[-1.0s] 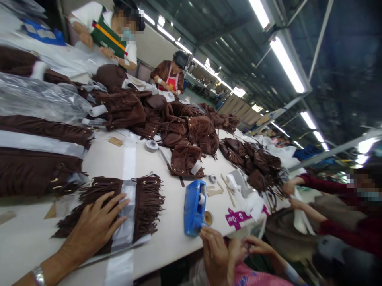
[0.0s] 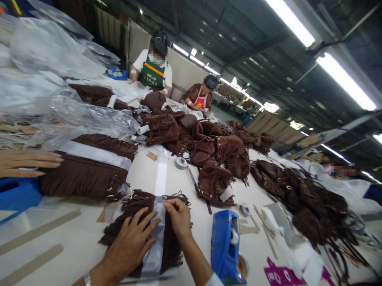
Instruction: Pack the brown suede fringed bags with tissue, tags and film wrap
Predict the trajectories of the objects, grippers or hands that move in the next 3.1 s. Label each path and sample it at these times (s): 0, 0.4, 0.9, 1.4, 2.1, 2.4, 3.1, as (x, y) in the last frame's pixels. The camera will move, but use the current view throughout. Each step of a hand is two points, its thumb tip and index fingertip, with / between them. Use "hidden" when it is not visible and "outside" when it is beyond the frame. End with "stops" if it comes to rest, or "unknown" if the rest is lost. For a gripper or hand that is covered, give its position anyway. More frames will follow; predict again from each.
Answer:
small piece of clear tape: (165, 202) (161, 195) (161, 198) (159, 195) (156, 194) (154, 196) (154, 202)
right hand: (167, 203)/(165, 205) (166, 194)/(164, 197) (164, 202)/(162, 204) (159, 198)/(160, 196) (157, 192)/(157, 195) (156, 195)/(157, 198) (155, 203)/(155, 204)

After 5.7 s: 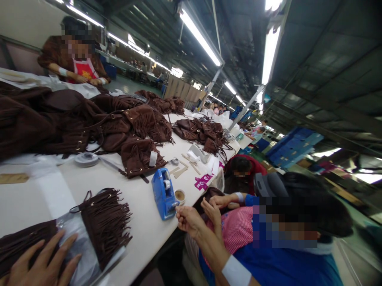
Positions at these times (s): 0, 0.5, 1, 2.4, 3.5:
small piece of clear tape: hidden (175, 205) hidden (74, 219) (79, 199)

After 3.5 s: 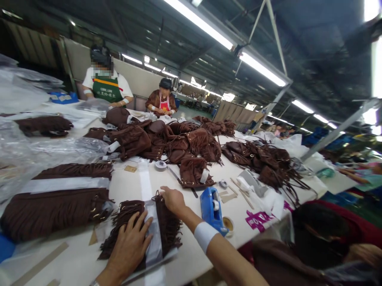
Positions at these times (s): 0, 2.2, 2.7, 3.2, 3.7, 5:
brown fringed suede bag with white wrap band: (144, 230) (153, 212) (99, 175) (63, 187) (60, 181) (65, 202)
left hand: (148, 233)/(153, 219) (109, 244)/(120, 240) (29, 193)/(42, 196) (21, 209)/(25, 204) (29, 199)/(27, 197) unknown
right hand: (161, 196)/(160, 190) (156, 191)/(150, 192) (95, 153)/(100, 153) (52, 170)/(58, 160) (67, 215)/(49, 191) (48, 166)/(63, 175)

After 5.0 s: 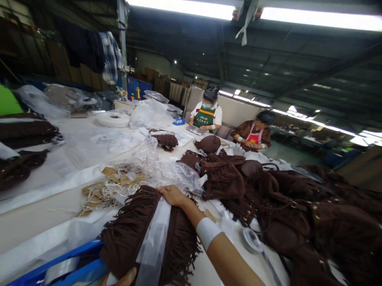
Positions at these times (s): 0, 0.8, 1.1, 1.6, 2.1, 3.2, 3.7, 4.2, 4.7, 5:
brown fringed suede bag with white wrap band: (152, 237) (154, 237) (155, 233) (160, 228) stops
right hand: (158, 187)/(162, 199) (164, 201)/(166, 190) (173, 255)/(173, 230) (172, 262)/(171, 240) (174, 261)/(171, 242) (171, 267)/(167, 247) (171, 267)/(168, 249) (175, 265)/(169, 251) (184, 264)/(172, 251) (202, 282)/(196, 256)

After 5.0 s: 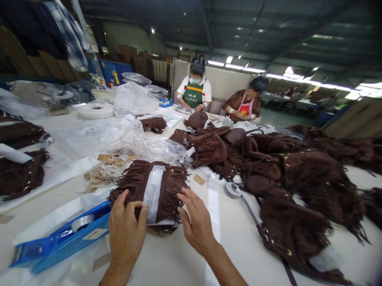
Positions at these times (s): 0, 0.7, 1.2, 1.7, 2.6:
left hand: (146, 205)/(142, 204) (147, 209)/(143, 202) (148, 209)/(143, 202) (171, 211)/(177, 196) (178, 207)/(179, 189)
right hand: (183, 210)/(177, 196) (173, 226)/(168, 211) (169, 229)/(176, 215) (186, 202)/(190, 190) (198, 190)/(195, 187)

